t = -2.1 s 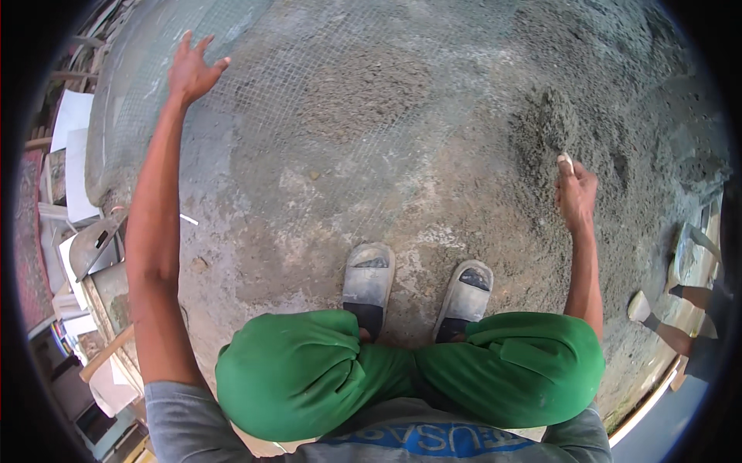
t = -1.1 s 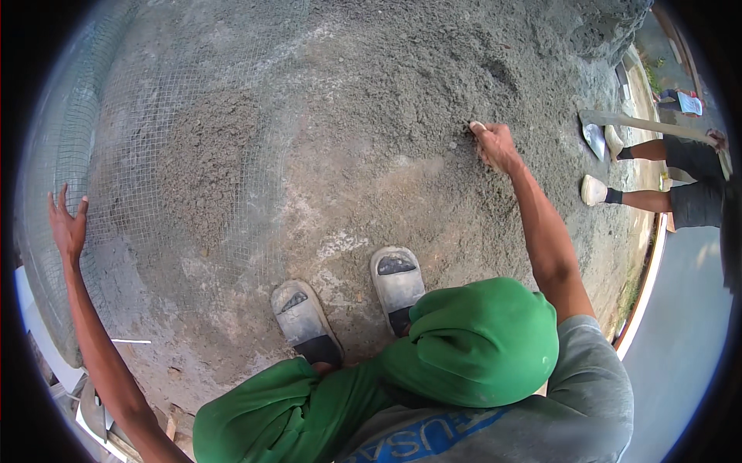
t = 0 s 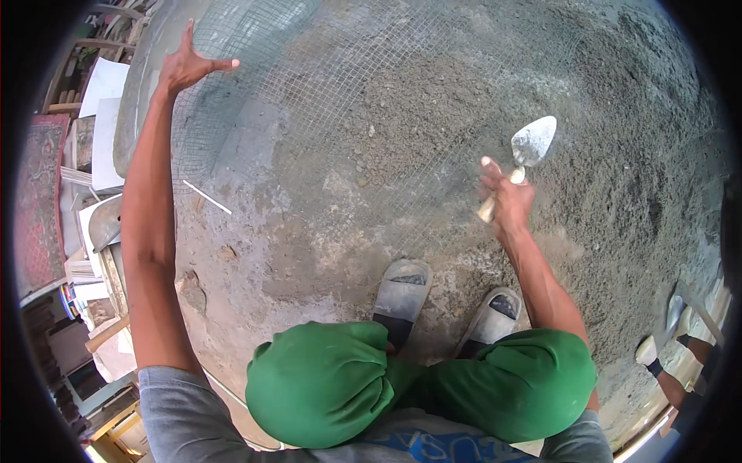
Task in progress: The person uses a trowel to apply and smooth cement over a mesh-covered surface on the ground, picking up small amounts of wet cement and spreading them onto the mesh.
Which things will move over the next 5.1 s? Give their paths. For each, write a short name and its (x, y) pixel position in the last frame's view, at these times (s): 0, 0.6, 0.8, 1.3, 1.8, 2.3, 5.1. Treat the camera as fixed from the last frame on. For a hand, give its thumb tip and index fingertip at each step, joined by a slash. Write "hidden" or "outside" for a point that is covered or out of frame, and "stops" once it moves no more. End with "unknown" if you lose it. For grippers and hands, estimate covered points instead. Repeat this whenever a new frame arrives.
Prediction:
pointed metal trowel with pale handle: (524, 160) (572, 132) (572, 126) (616, 148) (585, 128) (622, 152) (655, 165)
green wire mesh sheet: (336, 104) (321, 84) (311, 98) (325, 116) (304, 117) (323, 116) (349, 91)
left hand: (226, 63)/(186, 23) (138, 48)/(126, 57) (117, 78)/(107, 89) (99, 68)/(93, 83) (92, 71)/(87, 88) (86, 63)/(84, 68) unknown
right hand: (493, 165)/(500, 172) (537, 144)/(542, 137) (543, 143)/(546, 134) (579, 157)/(578, 152) (565, 162)/(563, 152) (582, 169)/(585, 158) (629, 180)/(637, 173)

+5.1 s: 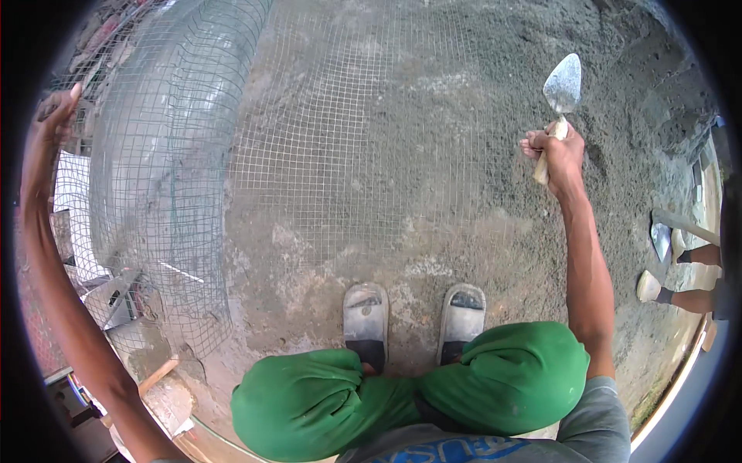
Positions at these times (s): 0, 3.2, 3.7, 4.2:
pointed metal trowel with pale handle: (561, 109) (487, 123) (523, 215) (533, 171)
right hand: (540, 137)/(546, 126) (498, 143)/(501, 145) (536, 233)/(534, 237) (539, 177)/(541, 189)

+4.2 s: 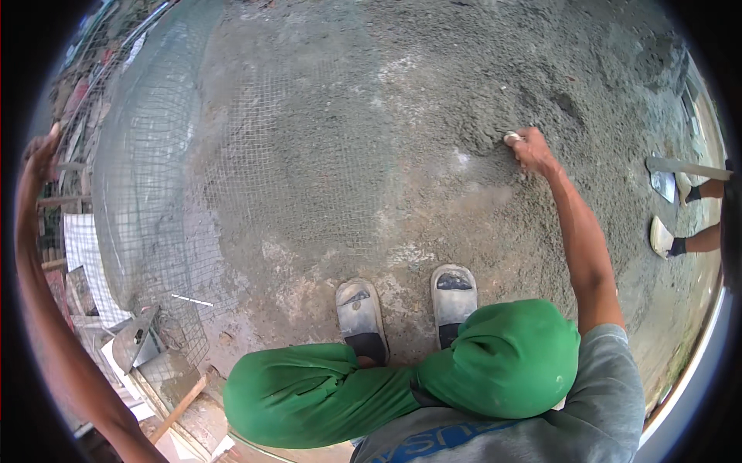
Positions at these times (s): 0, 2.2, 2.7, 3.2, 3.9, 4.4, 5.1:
pointed metal trowel with pale handle: (501, 135) (481, 87) (550, 134) (536, 104) (339, 31) (491, 142) (416, 68)
green wire mesh sheet: hidden hidden hidden (228, 153) (230, 176) (241, 156) (234, 163)
right hand: (508, 141)/(514, 152) (493, 102)/(501, 108) (551, 134)/(561, 147) (545, 109)/(555, 122) (359, 22)/(358, 46) (501, 142)/(511, 152) (436, 71)/(453, 91)

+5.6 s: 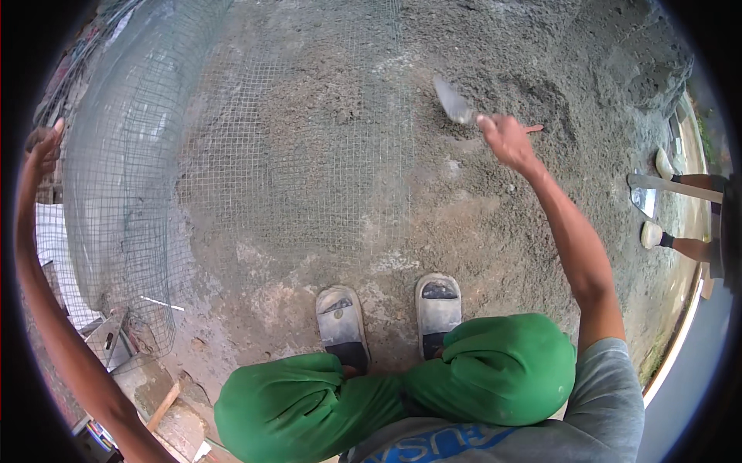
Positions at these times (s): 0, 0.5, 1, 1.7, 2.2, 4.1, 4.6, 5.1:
pointed metal trowel with pale handle: (465, 112) (474, 125) (425, 71) (523, 131) (470, 65) (468, 76) (444, 67) (473, 6)
green wire mesh sheet: (220, 150) (218, 148) (217, 150) (223, 150) (205, 179) (214, 189) (212, 179) (191, 154)
right hand: (480, 118)/(486, 134) (480, 122)/(492, 126) (444, 80)/(466, 85) (526, 132)/(536, 139) (486, 74)/(503, 84) (446, 123)/(449, 116) (450, 129)/(450, 122) (478, 72)/(476, 68)

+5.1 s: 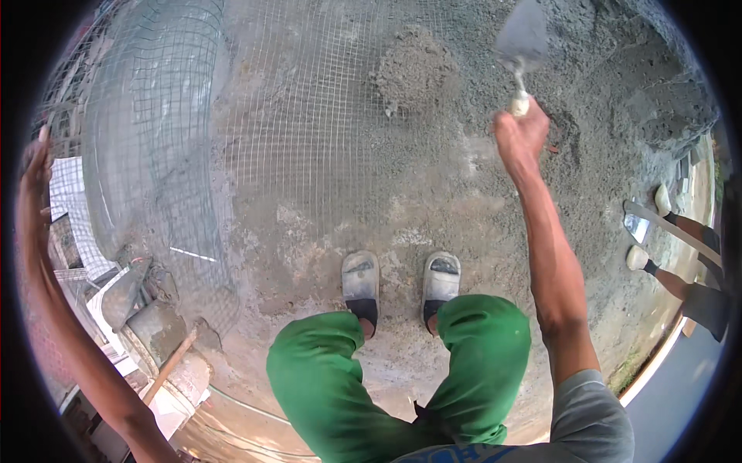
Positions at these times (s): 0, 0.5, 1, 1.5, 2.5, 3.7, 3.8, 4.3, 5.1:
pointed metal trowel with pale handle: (521, 58) (585, 25) (590, 6) outside outside (541, 235) (548, 202) (542, 162) (536, 131)
green wire mesh sheet: (267, 133) (44, 141) hidden hidden hidden (275, 89) (287, 90) (279, 84) (271, 133)
right hand: (510, 114)/(509, 109) (586, 106)/(578, 97) (602, 80)/(594, 79) outside outside (536, 257)/(538, 262) (542, 216)/(545, 222) (538, 178)/(543, 187) (533, 129)/(539, 141)

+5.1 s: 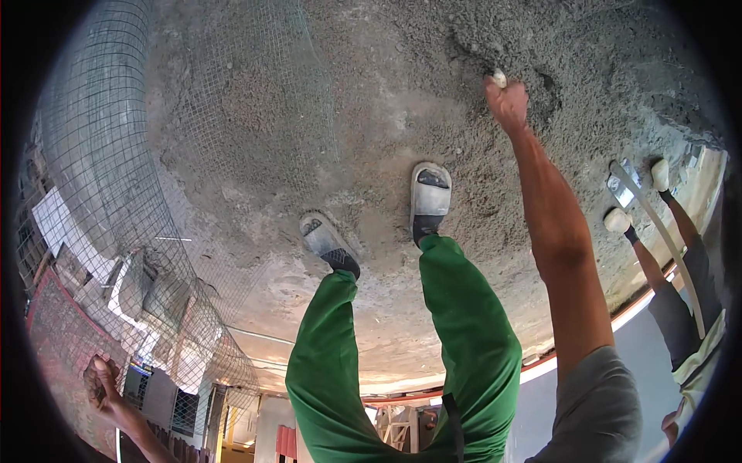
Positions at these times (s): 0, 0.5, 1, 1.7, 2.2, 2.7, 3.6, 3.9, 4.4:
pointed metal trowel with pale handle: (494, 73) (395, 74) (527, 71) (447, 62) (374, 43) (482, 86) (410, 95) (454, 20) (403, 11)
green wire mesh sheet: (174, 174) (160, 172) (178, 169) (172, 189) (148, 219) (163, 140) (154, 134) (167, 148) (145, 134)
left hand: (97, 361)/(99, 355) (100, 353)/(109, 354) (108, 340)/(113, 336) (108, 365)/(109, 360) (115, 345)/(119, 342) (115, 357)/(124, 360) (97, 356)/(108, 362) (96, 347)/(108, 351) (91, 352)/(104, 361)
right hand: (487, 73)/(498, 85) (395, 123)/(415, 116) (518, 81)/(527, 97) (443, 76)/(455, 79) (398, 104)/(432, 99) (476, 115)/(488, 119) (428, 118)/(441, 114) (445, 29)/(460, 32) (411, 57)/(436, 54)

